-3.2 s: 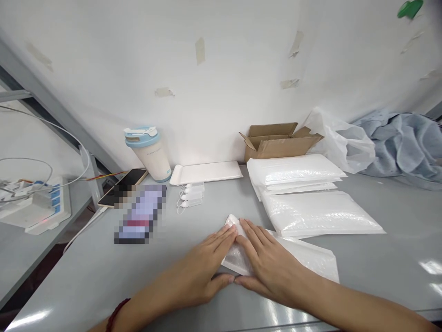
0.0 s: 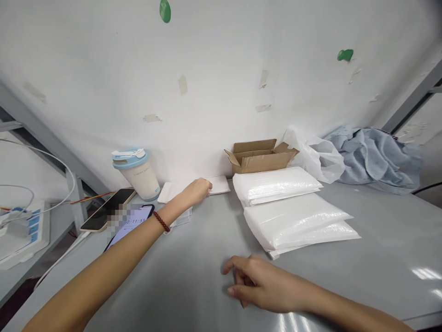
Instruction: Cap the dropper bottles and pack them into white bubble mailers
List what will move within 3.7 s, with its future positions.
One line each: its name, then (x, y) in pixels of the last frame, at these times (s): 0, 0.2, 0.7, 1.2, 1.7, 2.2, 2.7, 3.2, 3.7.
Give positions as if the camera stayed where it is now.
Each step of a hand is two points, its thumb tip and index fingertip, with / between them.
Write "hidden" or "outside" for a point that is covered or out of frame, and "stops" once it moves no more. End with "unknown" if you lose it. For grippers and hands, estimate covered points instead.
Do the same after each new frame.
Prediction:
white bubble mailer: (194, 187) (194, 187) (175, 189) (212, 272) (227, 281) (242, 284) (242, 275) (246, 275) (247, 270)
left hand: (214, 192)/(214, 185) (213, 194)/(213, 187) (189, 203)/(203, 195) (243, 318)/(239, 324) (182, 264)/(184, 269) (211, 264)/(209, 270) (177, 224)/(176, 224) (172, 219)/(172, 216) (166, 217)/(165, 222)
right hand: (231, 293)/(222, 279) (231, 292)/(222, 279) (239, 255)/(233, 256) outside/(220, 253) (234, 322)/(216, 256) (237, 302)/(215, 256) (234, 283)/(218, 258) (234, 282)/(219, 254) (233, 281)/(221, 251)

